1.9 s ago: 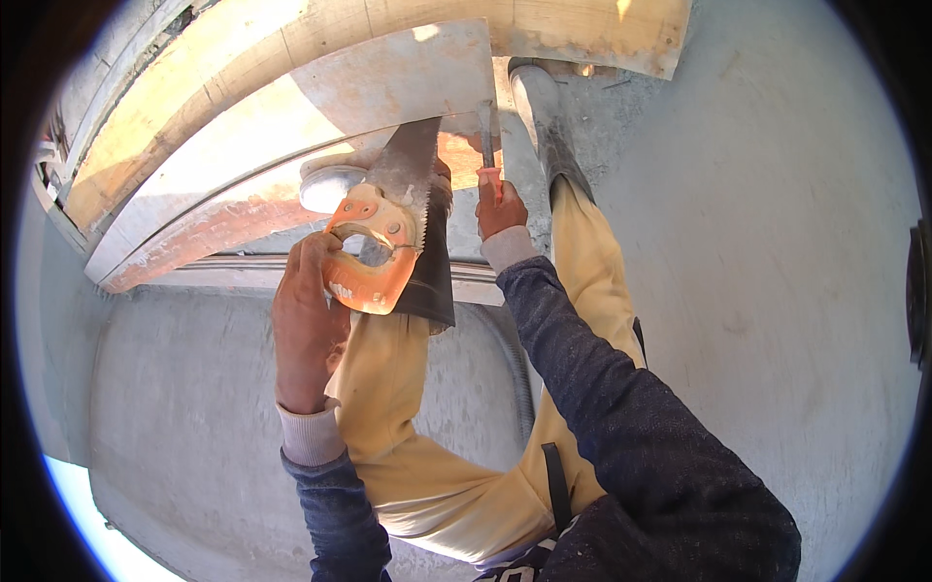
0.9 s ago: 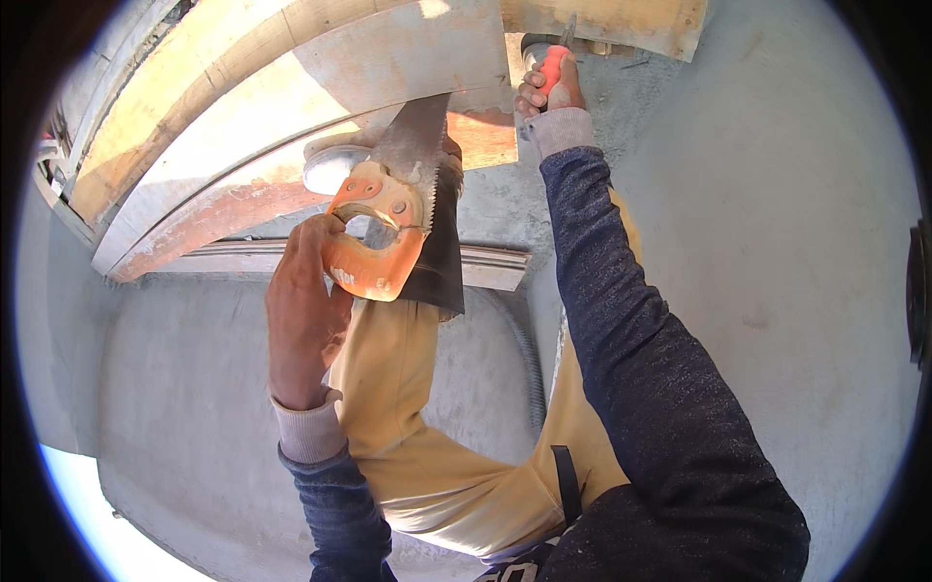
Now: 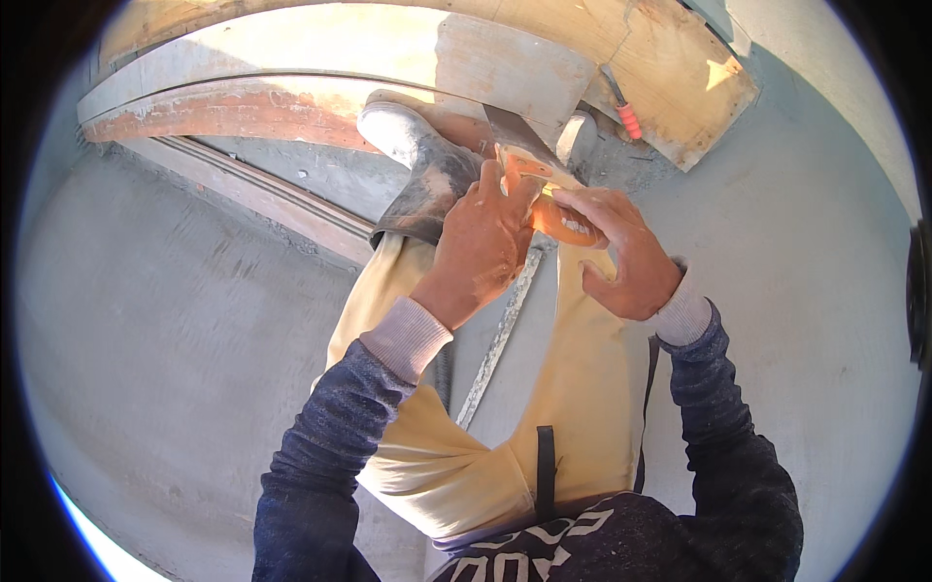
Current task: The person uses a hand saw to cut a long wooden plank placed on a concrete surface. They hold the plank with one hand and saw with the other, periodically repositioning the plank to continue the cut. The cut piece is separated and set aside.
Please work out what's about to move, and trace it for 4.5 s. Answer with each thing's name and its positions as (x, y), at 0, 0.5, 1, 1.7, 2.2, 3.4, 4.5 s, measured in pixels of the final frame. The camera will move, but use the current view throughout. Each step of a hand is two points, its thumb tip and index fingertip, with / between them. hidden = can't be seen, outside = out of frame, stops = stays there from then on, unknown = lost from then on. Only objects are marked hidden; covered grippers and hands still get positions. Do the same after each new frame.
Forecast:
hand saw with orange handle: (536, 175) (547, 151) (621, 196) (640, 206) (600, 167) (661, 201) (601, 136)
left hand: (519, 232)/(537, 186) (507, 173)/(508, 160) (557, 147)/(575, 152) (533, 139)/(548, 139) (533, 139)/(549, 136) (538, 135)/(556, 142) (536, 129)/(554, 130)
right hand: (582, 238)/(572, 180) (594, 199)/(584, 148) (674, 268)/(661, 229) (675, 250)/(652, 211) (646, 210)/(626, 179) (693, 236)/(672, 207) (661, 191)/(642, 165)

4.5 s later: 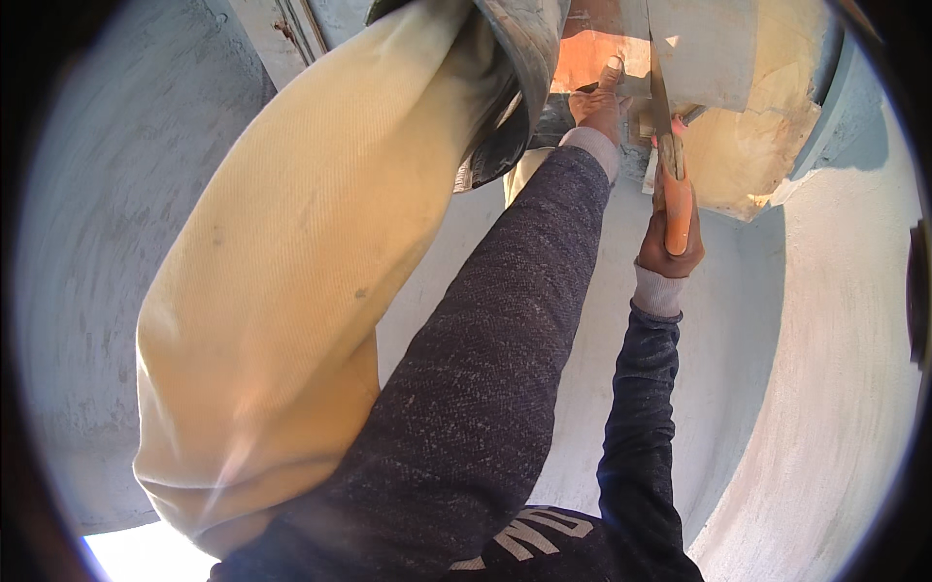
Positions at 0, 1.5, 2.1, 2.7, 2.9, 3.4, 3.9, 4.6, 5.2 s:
hand saw with orange handle: (668, 138) (712, 268) (708, 260) (682, 255) (680, 253) (692, 246) (681, 261) (676, 251) (698, 244)
long pale grey plank: (706, 51) (718, 79) (723, 54) (711, 52) stops
left hand: (610, 53)/(611, 66) (701, 14)/(724, 9) (704, 1)/outside (633, 74)/(624, 68) (630, 59)/(628, 53) (634, 55)/(635, 57) (643, 109)/(646, 110) outside outside
right hand: (665, 227)/(674, 197) (666, 339)/(680, 315) (671, 333)/(678, 308) (654, 323)/(652, 304) (647, 327)/(652, 308) (654, 329)/(668, 302) (653, 341)/(671, 317) (666, 331)/(684, 306) (688, 323)/(710, 290)

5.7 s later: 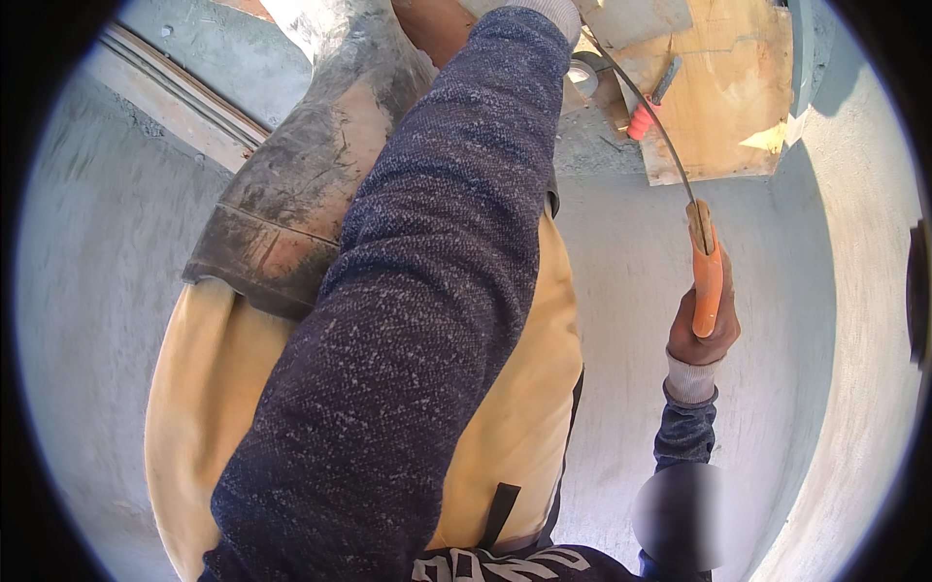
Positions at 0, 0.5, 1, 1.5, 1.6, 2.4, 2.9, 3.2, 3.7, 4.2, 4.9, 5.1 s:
hand saw with orange handle: (692, 196) (718, 247) (733, 212) (755, 247) (755, 241) (758, 242) (686, 299) (631, 205) (636, 208) (654, 247) (768, 267) (784, 218)
right hand: (705, 306)/(717, 263) (732, 345)/(748, 311) (762, 311)/(775, 270) (777, 336)/(791, 297) (778, 341)/(794, 303) (786, 344)/(801, 308) (701, 416)/(721, 366) (664, 328)/(669, 275) (652, 303)/(663, 258) (669, 328)/(681, 291) (740, 305)/(775, 279) (724, 272)/(768, 245)

